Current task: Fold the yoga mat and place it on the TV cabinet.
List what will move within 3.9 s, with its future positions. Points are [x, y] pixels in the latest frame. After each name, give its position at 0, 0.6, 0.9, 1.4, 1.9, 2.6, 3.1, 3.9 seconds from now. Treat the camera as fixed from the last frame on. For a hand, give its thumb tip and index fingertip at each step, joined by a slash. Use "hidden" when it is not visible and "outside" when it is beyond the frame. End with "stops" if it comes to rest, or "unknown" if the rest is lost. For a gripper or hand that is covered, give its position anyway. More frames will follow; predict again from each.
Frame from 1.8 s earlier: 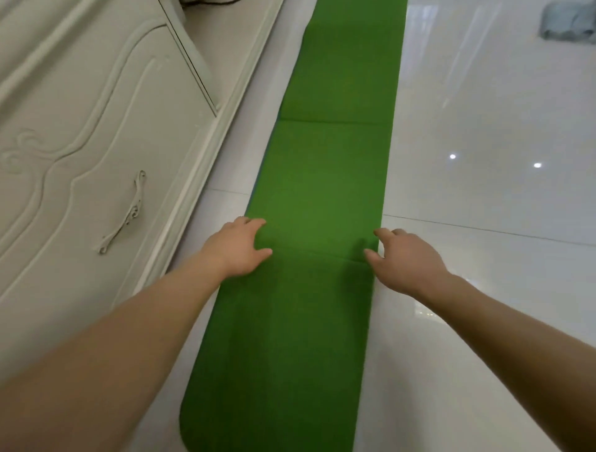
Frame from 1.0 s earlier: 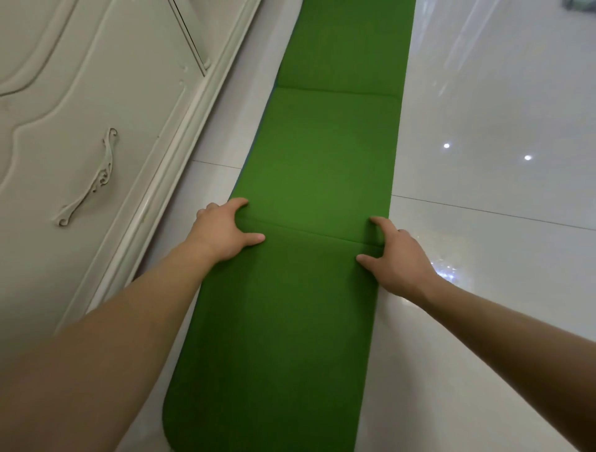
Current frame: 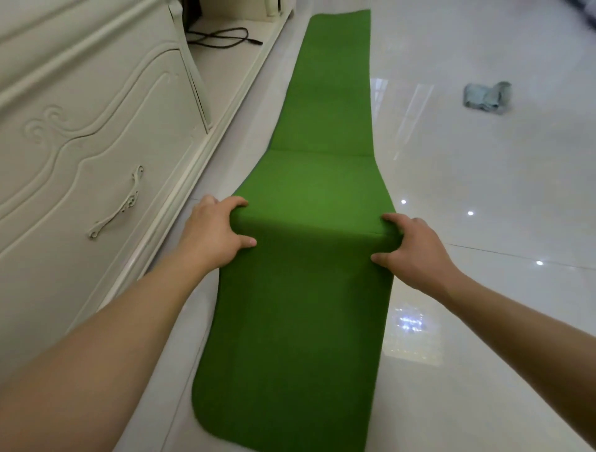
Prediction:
green yoga mat: [315, 196] [334, 202] [334, 209] [335, 217] [332, 237] [328, 227] [330, 208] [324, 245]
left hand: [258, 241]/[245, 200] [261, 220]/[257, 201] [265, 222]/[265, 202] [263, 224]/[261, 212] [264, 220]/[248, 205] [260, 201]/[237, 166] [268, 227]/[242, 180] [253, 222]/[234, 168]
right hand: [372, 253]/[384, 211] [404, 232]/[412, 210] [402, 238]/[410, 219] [408, 233]/[421, 228] [412, 219]/[419, 215] [395, 246]/[410, 217] [390, 233]/[416, 188] [396, 250]/[413, 202]

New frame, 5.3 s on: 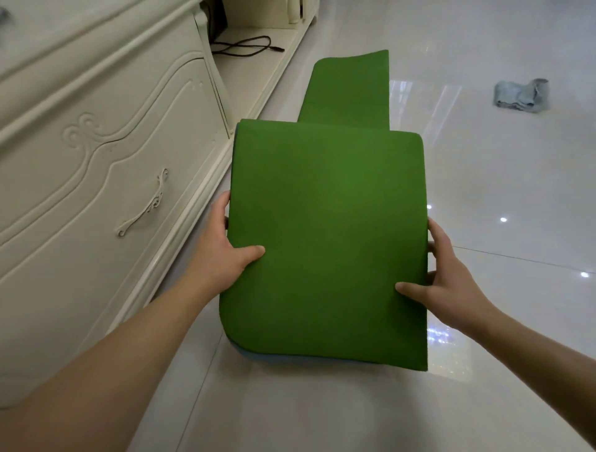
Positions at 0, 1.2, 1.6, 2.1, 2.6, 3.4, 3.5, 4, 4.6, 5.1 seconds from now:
green yoga mat: [328, 224] [339, 220] [339, 222] [337, 233] [330, 279] [332, 269] [330, 269] [334, 272] [335, 275] [338, 279]
left hand: [263, 246]/[242, 191] [282, 280]/[267, 232] [294, 239]/[278, 209] [293, 250]/[280, 219] [277, 319]/[264, 276] [285, 280]/[278, 247] [281, 281]/[276, 244] [267, 248]/[262, 195] [260, 236]/[250, 185] [261, 235]/[249, 193]
right hand: [397, 283]/[423, 214] [390, 297]/[405, 247] [388, 234]/[401, 210] [382, 249]/[394, 218] [380, 319]/[397, 279] [381, 288]/[388, 252] [383, 286]/[390, 246] [403, 255]/[419, 196] [420, 240]/[423, 191] [423, 243]/[434, 208]

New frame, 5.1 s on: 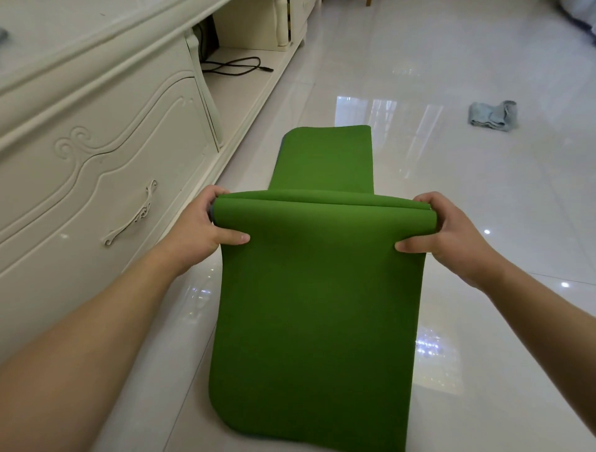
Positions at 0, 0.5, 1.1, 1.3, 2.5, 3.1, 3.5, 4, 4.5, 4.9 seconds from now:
green yoga mat: [320, 284] [319, 292] [316, 291] [316, 291] [313, 285] [315, 287] [305, 302] [308, 256] [305, 257] [299, 292]
left hand: [247, 243]/[236, 203] [245, 232]/[236, 201] [256, 229]/[243, 203] [258, 265]/[240, 217] [256, 275]/[232, 217] [258, 269]/[234, 218] [241, 271]/[223, 218] [245, 272]/[221, 218] [244, 268]/[221, 221] [231, 285]/[217, 237]
right hand: [399, 250]/[408, 217] [396, 240]/[405, 209] [380, 273]/[393, 223] [379, 270]/[390, 231] [376, 241]/[388, 209] [376, 284]/[383, 236] [370, 285]/[376, 243] [370, 247]/[381, 205] [363, 292]/[389, 225] [360, 307]/[378, 241]

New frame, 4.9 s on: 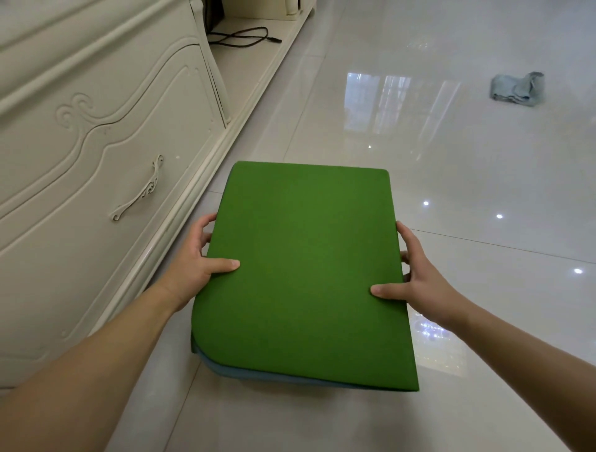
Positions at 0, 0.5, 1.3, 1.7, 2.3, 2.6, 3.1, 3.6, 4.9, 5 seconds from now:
green yoga mat: [309, 270] [315, 264] [312, 260] [313, 261] [313, 283] [313, 312] [313, 308] [311, 303] [325, 4] outside
left hand: [240, 262]/[225, 214] [255, 263]/[239, 217] [261, 262]/[246, 220] [266, 249]/[250, 215] [262, 270]/[249, 234] [261, 294]/[246, 253] [263, 298]/[248, 249] [264, 300]/[247, 250] [158, 35]/outside outside
right hand: [372, 286]/[393, 219] [373, 289]/[394, 226] [361, 267]/[384, 223] [358, 240]/[376, 204] [359, 266]/[376, 224] [368, 300]/[382, 245] [362, 304]/[382, 248] [362, 305]/[384, 252] outside unknown

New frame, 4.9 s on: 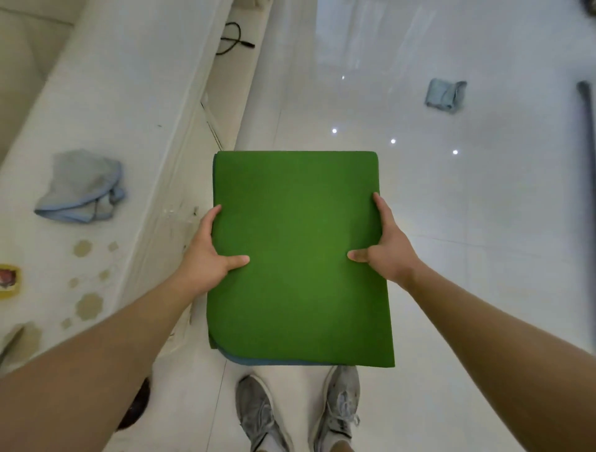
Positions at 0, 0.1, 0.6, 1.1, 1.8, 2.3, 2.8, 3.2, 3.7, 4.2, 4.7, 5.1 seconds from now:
green yoga mat: [298, 254] [301, 248] [339, 96] hidden hidden hidden hidden hidden outside outside outside outside
left hand: [252, 258]/[222, 205] [245, 252]/[211, 190] [104, 89]/outside unknown
right hand: [352, 254]/[377, 194] [362, 244]/[392, 174] [580, 41]/outside unknown

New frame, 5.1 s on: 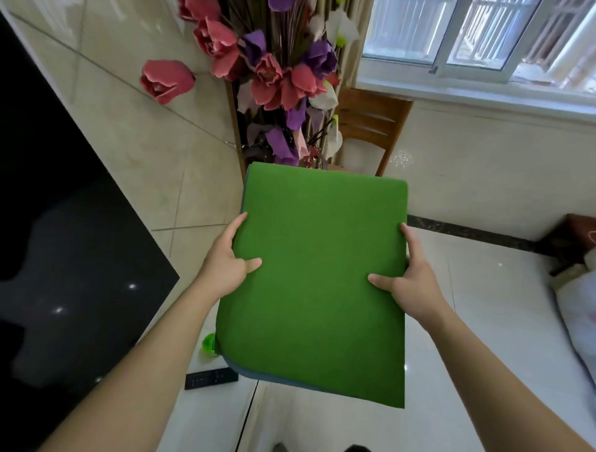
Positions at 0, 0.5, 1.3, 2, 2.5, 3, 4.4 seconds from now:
green yoga mat: [318, 278] [311, 217] [274, 227] [258, 266] [251, 284] [252, 286] [257, 275]
left hand: [260, 261]/[246, 211] [266, 212]/[254, 177] [241, 224]/[235, 201] [230, 264]/[226, 246] [224, 282]/[222, 263] [226, 287]/[223, 268] [245, 264]/[238, 258]
right hand: [369, 277]/[401, 223] [346, 218]/[366, 180] [300, 229]/[316, 207] [277, 270]/[292, 251] [268, 288]/[283, 270] [267, 293]/[281, 274] [284, 263]/[286, 257]

